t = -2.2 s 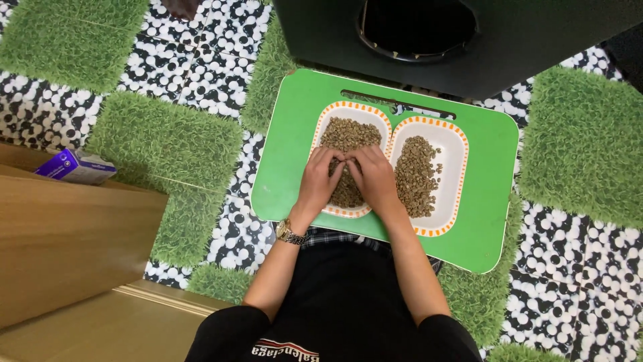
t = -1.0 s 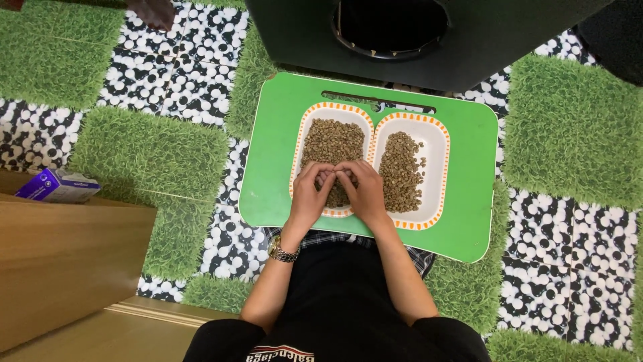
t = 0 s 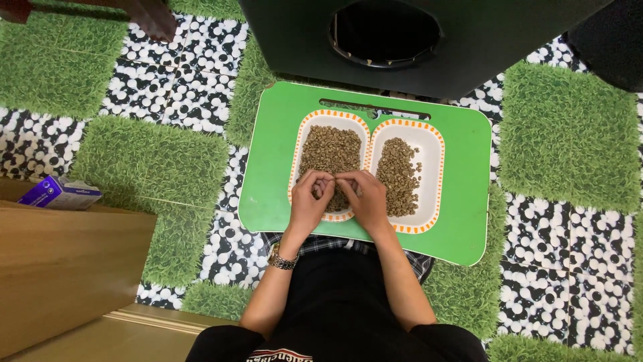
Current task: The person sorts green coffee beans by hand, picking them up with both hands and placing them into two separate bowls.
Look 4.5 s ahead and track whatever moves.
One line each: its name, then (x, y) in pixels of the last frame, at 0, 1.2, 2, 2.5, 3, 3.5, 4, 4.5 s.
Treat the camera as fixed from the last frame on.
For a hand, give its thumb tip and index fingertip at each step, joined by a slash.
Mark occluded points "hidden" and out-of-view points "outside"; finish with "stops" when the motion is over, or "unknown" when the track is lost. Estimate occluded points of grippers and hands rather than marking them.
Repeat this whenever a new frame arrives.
green coffee bean: (335, 177) (381, 186) hidden hidden hidden hidden hidden hidden
left hand: (332, 182)/(332, 179) (335, 185)/(335, 185) (336, 186)/(336, 184) (345, 189)/(339, 189) (349, 197)/(342, 200) (346, 197)/(339, 199) (344, 191)/(336, 183) (341, 190)/(337, 179)
right hand: (340, 180)/(336, 176) (384, 191)/(382, 187) (338, 186)/(340, 185) (367, 190)/(369, 189) (364, 198)/(366, 195) (341, 202)/(342, 198) (381, 194)/(380, 191) (347, 201)/(350, 189)

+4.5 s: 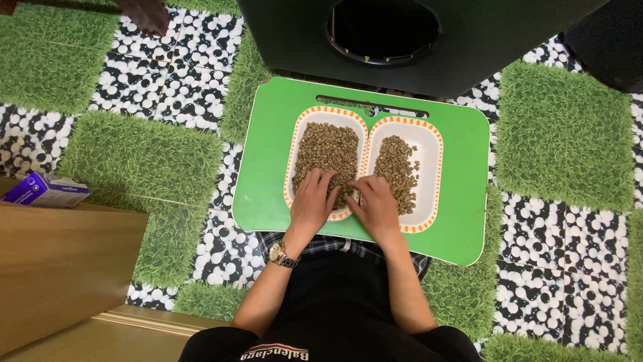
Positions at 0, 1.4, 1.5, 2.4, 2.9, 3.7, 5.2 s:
left hand: (339, 186)/(335, 176) (335, 181)/(333, 179) (334, 181)/(333, 179) (338, 185)/(338, 185) (338, 191)/(333, 193) (343, 191)/(333, 197) (332, 181)/(334, 182)
right hand: (346, 198)/(348, 185) (336, 182)/(337, 180) (336, 182)/(337, 180) (374, 189)/(376, 187) (336, 192)/(337, 190) (332, 196)/(338, 194) (336, 184)/(334, 177)

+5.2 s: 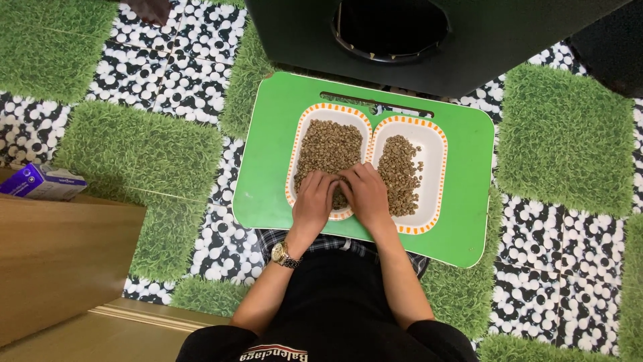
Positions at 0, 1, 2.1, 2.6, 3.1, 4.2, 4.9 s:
green coffee bean: (339, 175) (338, 177) (388, 187) hidden hidden hidden hidden
left hand: (337, 180)/(339, 181) (334, 180)/(337, 178) (337, 181)/(344, 175) (371, 188)/(374, 186) (371, 171)/(364, 163) (341, 155)/(340, 154) (342, 151)/(343, 147)
right hand: (340, 183)/(338, 175) (343, 179)/(339, 176) (393, 192)/(387, 188) (393, 189)/(392, 186) (399, 192)/(395, 183) (394, 191)/(391, 185) (394, 192)/(391, 186)

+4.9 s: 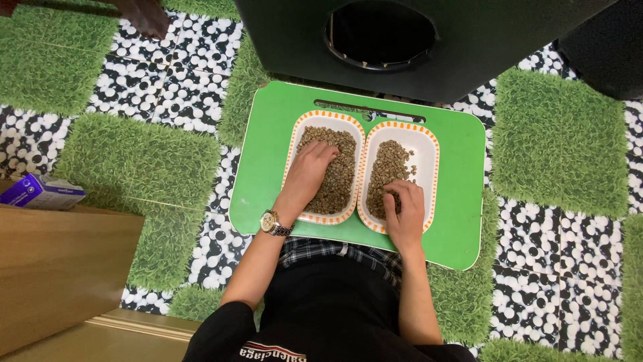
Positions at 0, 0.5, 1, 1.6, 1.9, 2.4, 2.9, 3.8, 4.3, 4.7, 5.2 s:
green coffee bean: hidden (346, 194) (369, 192) (397, 191) (401, 192) hidden hidden hidden hidden hidden hidden
green coffee bean: hidden hidden hidden hidden hidden hidden hidden hidden (326, 184) (326, 184) (351, 188)
left hand: (336, 155)/(338, 151) (339, 195)/(346, 190) (356, 197)/(374, 189) (384, 195)/(394, 183) (392, 198)/(397, 186) (346, 195)/(340, 185) (321, 207)/(314, 185) (322, 188)/(324, 186) stops
right hand: (388, 194)/(385, 189) (345, 200)/(346, 193) (368, 196)/(369, 196) (404, 192)/(403, 192) (408, 192)/(407, 191) (380, 197)/(382, 190) (328, 203)/(330, 183) (330, 191)/(329, 184) (333, 192)/(326, 186) (330, 189)/(325, 184) (350, 191)/(352, 188)

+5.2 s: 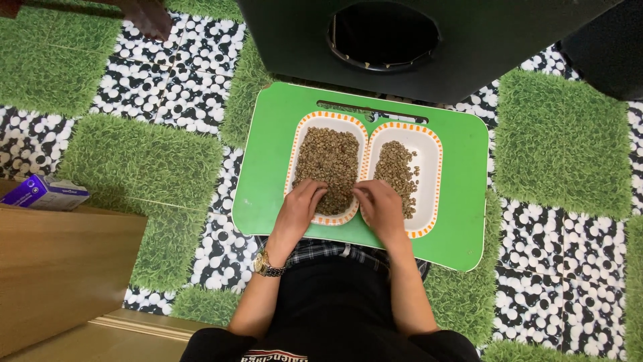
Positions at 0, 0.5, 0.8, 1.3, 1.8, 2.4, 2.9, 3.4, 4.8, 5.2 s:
green coffee bean: (354, 188) (385, 187) hidden hidden hidden hidden hidden hidden hidden hidden
green coffee bean: hidden (335, 192) (368, 199) (390, 195) (394, 194) hidden hidden hidden hidden hidden
left hand: (324, 189)/(329, 186) (333, 192)/(333, 191) (364, 201)/(356, 198) (387, 200)/(392, 188) (394, 201)/(389, 191) (363, 197)/(357, 189) (330, 202)/(322, 190) (326, 191)/(323, 187) (329, 200)/(319, 197) (324, 190)/(321, 189)
right hand: (353, 191)/(355, 188) (385, 191)/(390, 187) (369, 200)/(373, 197) (390, 198)/(391, 199) (394, 196)/(396, 198) (403, 194)/(406, 194) (335, 204)/(335, 187) (329, 193)/(330, 189) stops

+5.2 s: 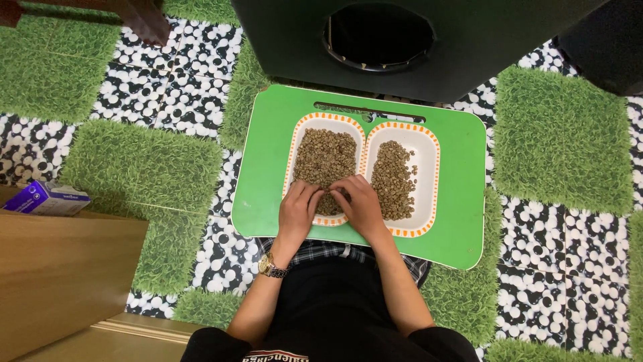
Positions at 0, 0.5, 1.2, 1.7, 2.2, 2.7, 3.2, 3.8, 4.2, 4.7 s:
green coffee bean: hidden hidden hidden (326, 193) (323, 192) (337, 198) (379, 203) hidden hidden hidden
left hand: (323, 191)/(320, 189) (328, 198)/(319, 192) (324, 193)/(325, 193) (324, 193)/(325, 191) (322, 192)/(324, 188) (338, 197)/(334, 197) (379, 201)/(373, 203) (361, 200)/(356, 192) (320, 208)/(312, 198) (316, 199)/(312, 197)
right hand: (331, 191)/(330, 188) (334, 188)/(335, 186) (371, 193)/(374, 190) (388, 194)/(389, 193) (389, 194)/(389, 193) (388, 195)/(389, 196) (396, 194)/(396, 194) (397, 192)/(397, 193) (335, 201)/(334, 190) (324, 198)/(322, 189)

